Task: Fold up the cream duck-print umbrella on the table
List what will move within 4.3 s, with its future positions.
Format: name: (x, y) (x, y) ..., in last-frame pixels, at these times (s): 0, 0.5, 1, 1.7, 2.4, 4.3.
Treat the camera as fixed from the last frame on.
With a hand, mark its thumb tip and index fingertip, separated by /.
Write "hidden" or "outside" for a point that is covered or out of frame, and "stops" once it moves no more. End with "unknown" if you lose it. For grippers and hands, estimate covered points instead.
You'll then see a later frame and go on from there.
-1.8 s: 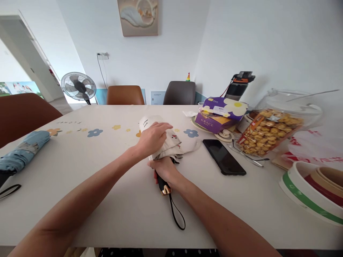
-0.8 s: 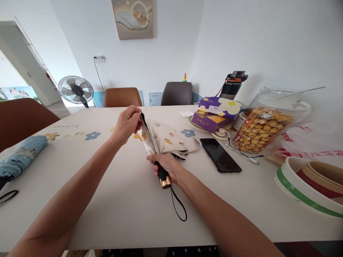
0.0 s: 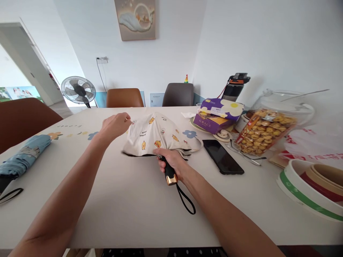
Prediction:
cream duck-print umbrella: (160, 138) (159, 144) (160, 140) (158, 141) (155, 142) (163, 146)
left hand: (130, 123)/(131, 123) (149, 123)/(146, 118) (143, 117)/(140, 114) (155, 123)/(156, 124) (146, 118)/(150, 120) (157, 129)/(152, 127)
right hand: (154, 150)/(158, 155) (149, 158)/(155, 162) (150, 155)/(156, 161) (149, 158)/(152, 163) (145, 159)/(148, 161) (150, 159)/(153, 161)

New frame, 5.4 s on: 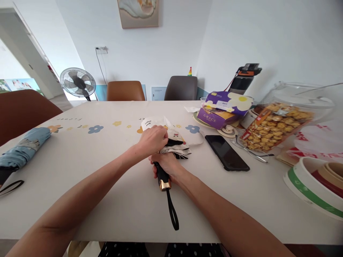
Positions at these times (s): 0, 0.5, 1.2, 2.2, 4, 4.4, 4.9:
cream duck-print umbrella: (163, 143) (166, 142) (168, 136) (166, 131) (167, 134) (161, 135) (160, 134)
left hand: (163, 138)/(165, 142) (158, 128)/(163, 122) (147, 115)/(154, 111) (124, 119)/(127, 126) (160, 119)/(162, 126) (157, 120)/(157, 122) (155, 119)/(155, 120)
right hand: (152, 159)/(153, 159) (153, 155)/(154, 157) (156, 151)/(157, 151) (166, 131)/(164, 139) (156, 146)/(158, 152) (150, 153)/(153, 157) (149, 150)/(148, 153)

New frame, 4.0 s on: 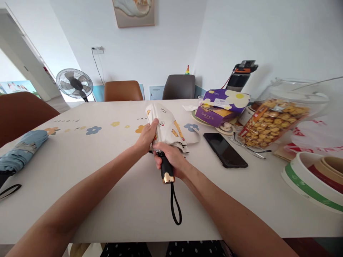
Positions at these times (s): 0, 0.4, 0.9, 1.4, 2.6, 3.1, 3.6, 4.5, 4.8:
cream duck-print umbrella: (165, 133) (160, 135) (158, 133) (159, 133) (152, 134) (153, 131) (155, 128) (164, 125) (163, 125)
left hand: (158, 118)/(160, 126) (155, 120)/(155, 121) (153, 118)/(153, 120) (152, 115)/(153, 116) unknown
right hand: (154, 145)/(157, 151) (148, 152)/(152, 157) (147, 150)/(147, 152) (148, 150)/(151, 153) (151, 152)/(158, 161) (151, 150)/(158, 160) (155, 145)/(160, 156) (163, 136)/(166, 142) (163, 136)/(166, 142)

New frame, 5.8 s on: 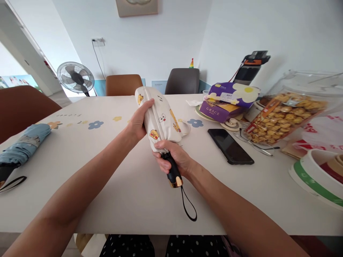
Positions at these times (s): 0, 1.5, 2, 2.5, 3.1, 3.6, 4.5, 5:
cream duck-print umbrella: (160, 125) (160, 129) (168, 120) (173, 116) (178, 115) (180, 113) (174, 120) (161, 129)
left hand: (154, 99)/(158, 105) (154, 103)/(157, 108) (163, 123)/(158, 125) (154, 118)/(156, 115) (160, 116)/(161, 121) (161, 127)/(163, 128) unknown
right hand: (155, 145)/(159, 154) (151, 146)/(154, 151) (166, 132)/(168, 136) (174, 127)/(172, 129) (178, 125)/(174, 127) (183, 122)/(178, 124) (162, 136)/(164, 141) (152, 146)/(151, 148)

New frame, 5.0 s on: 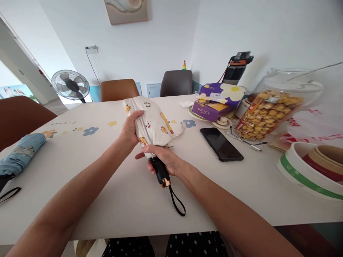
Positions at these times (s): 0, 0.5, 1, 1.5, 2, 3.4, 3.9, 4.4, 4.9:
cream duck-print umbrella: (152, 131) (148, 147) (163, 141) (163, 139) (157, 137) (158, 138) (150, 138) (150, 140) (160, 137)
left hand: (144, 111)/(147, 112) (128, 122)/(128, 121) (155, 133)/(155, 130) (180, 144)/(181, 145) (110, 139)/(114, 136) unknown
right hand: (143, 148)/(143, 150) (134, 168)/(138, 168) (143, 152)/(144, 155) (146, 149)/(147, 152) (143, 149)/(148, 151) (146, 156)/(148, 154) (140, 155)/(141, 156) (138, 156)/(140, 155) (145, 151)/(148, 149)

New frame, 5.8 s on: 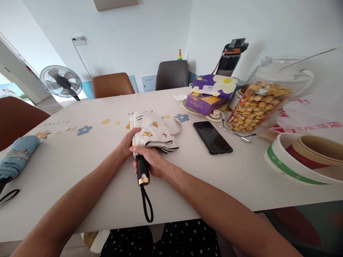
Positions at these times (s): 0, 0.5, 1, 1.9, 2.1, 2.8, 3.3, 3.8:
cream duck-print umbrella: (150, 138) (157, 137) (160, 137) (148, 133) (149, 133) (148, 134) (152, 129) (147, 129)
left hand: (143, 129)/(150, 130) (157, 132)/(157, 125) (167, 126)/(170, 128) (116, 141)/(113, 130) (115, 140)/(113, 130) (120, 145)/(124, 139) (97, 140)/(92, 131) (139, 114)/(139, 119)
right hand: (130, 148)/(134, 149) (140, 143)/(141, 144) unknown

